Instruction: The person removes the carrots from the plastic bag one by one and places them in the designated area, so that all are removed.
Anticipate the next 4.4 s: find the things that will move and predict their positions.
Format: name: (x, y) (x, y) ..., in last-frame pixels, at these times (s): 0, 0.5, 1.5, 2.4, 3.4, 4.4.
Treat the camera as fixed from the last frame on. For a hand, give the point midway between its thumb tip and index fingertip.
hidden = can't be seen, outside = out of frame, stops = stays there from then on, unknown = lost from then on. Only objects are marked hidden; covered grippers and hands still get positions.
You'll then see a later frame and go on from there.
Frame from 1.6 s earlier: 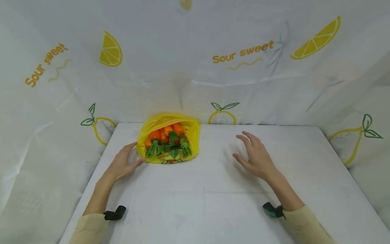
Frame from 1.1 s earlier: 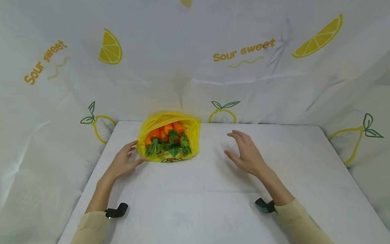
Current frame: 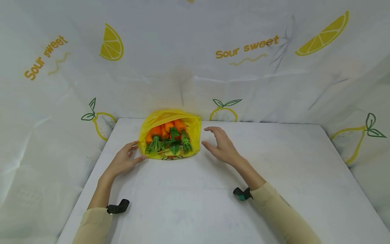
carrot with feathery light green leaves: (179, 125) (179, 125) (179, 125) (180, 124) (193, 127) (221, 127)
right hand: (208, 137) (199, 131) (186, 125) (185, 126) (204, 129) (232, 132)

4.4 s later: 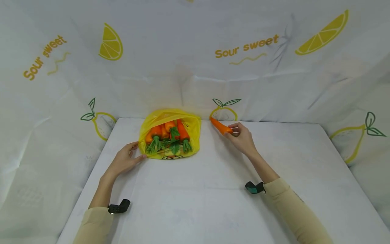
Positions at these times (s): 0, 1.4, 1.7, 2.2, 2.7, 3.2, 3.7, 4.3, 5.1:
carrot with feathery light green leaves: (221, 127) (214, 133) (213, 133) (209, 133) (205, 133) stops
right hand: (232, 131) (221, 139) (220, 139) (218, 139) (216, 134) (204, 130) (190, 134) (187, 135) (187, 134)

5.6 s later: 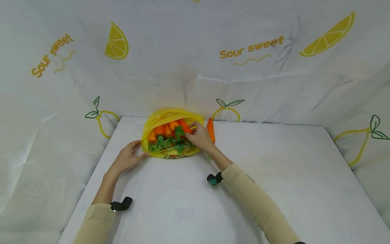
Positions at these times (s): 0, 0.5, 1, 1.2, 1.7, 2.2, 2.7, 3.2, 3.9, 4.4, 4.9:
dark orange carrot with green stalks: (186, 127) (190, 126) (193, 128) (195, 127) (206, 126) (220, 125) (224, 128) (222, 132) stops
right hand: (191, 131) (196, 129) (202, 132) (204, 132) (216, 131) (230, 130) (233, 134) (230, 136) (229, 136) (230, 134) (228, 129)

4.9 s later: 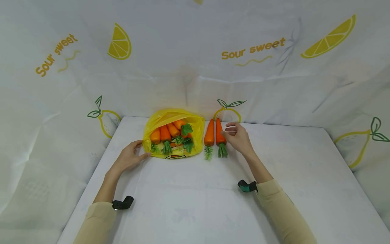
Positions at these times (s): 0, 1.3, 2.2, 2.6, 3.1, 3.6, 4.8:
right hand: (229, 129) (200, 121) (188, 123) (185, 124) (184, 124) (185, 123) (197, 129)

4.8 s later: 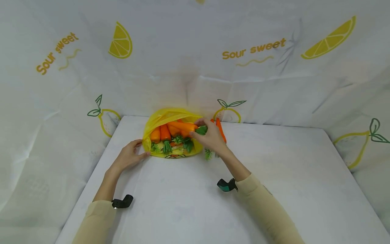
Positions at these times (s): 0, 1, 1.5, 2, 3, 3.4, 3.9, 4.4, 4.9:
carrot with broad green leaves: (184, 126) (222, 121) (233, 125) (237, 129) (232, 133) stops
right hand: (197, 129) (237, 126) (247, 129) (250, 132) (243, 138) (241, 139) (242, 137) (241, 133) (231, 128)

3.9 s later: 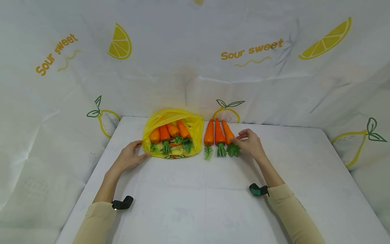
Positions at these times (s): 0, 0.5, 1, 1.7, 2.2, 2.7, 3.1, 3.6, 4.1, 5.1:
right hand: (241, 137) (240, 133) (230, 128) (211, 127) (201, 129) (193, 132) (189, 132) (188, 133) (188, 133) (195, 133)

